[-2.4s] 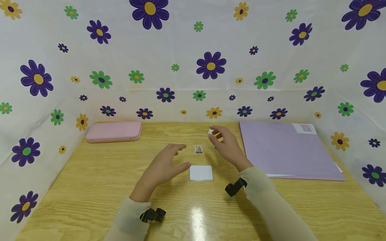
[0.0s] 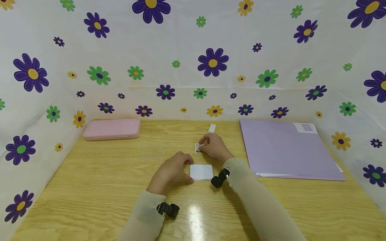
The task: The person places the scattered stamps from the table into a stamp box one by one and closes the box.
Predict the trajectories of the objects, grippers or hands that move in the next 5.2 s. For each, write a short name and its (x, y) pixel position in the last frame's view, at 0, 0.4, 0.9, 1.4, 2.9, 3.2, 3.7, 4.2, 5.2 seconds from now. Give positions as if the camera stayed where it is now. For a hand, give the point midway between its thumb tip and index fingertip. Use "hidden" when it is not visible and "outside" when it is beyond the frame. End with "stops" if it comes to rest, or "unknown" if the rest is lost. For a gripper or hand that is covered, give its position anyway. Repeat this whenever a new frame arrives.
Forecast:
small stamp with brown picture: (198, 148) (199, 148) (198, 149) (199, 149) (196, 166) (195, 168) stops
right hand: (200, 145) (202, 145) (202, 144) (203, 144) (199, 160) (197, 162) (197, 164) (197, 165) (201, 156)

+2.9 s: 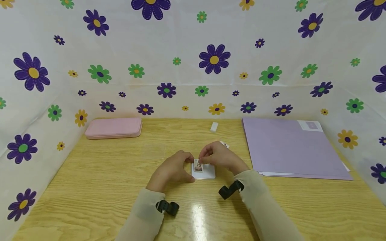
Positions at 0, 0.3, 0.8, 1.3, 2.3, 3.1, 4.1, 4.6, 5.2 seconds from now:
right hand: (200, 159) (199, 161) (199, 163) (199, 164) (203, 155) (215, 140) (224, 142) (227, 143) (227, 145)

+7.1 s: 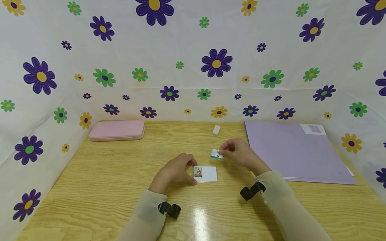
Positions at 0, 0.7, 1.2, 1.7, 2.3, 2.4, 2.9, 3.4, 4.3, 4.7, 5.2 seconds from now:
white stamp with blue-green stripe: (217, 155) (212, 162) (210, 170) stops
left hand: (198, 173) (198, 173) (198, 173) (198, 173) (198, 173) (198, 173) (198, 173) (199, 172) (198, 163) (189, 158) (173, 154)
right hand: (220, 151) (215, 158) (213, 166) (212, 168) (212, 168) (212, 168) (212, 166) (213, 162) (208, 153) (200, 149) (187, 147)

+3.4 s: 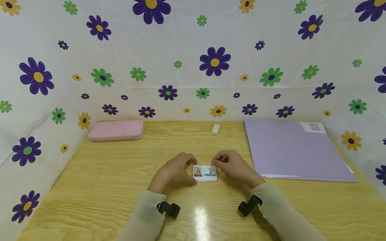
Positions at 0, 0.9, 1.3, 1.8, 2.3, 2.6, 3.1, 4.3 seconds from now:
left hand: (198, 172) (197, 163) (188, 157) (172, 153) (156, 155) (150, 154) stops
right hand: (213, 161) (207, 153) (199, 149) (186, 147) (175, 149) (170, 150) (166, 150) (166, 152)

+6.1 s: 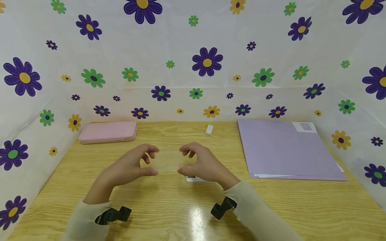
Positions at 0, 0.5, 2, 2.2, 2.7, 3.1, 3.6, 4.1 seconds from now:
clear plastic box lid: (168, 161) (181, 164) (198, 172) stops
left hand: (161, 160) (173, 163) (191, 172) stops
right hand: (180, 159) (192, 163) (208, 171) stops

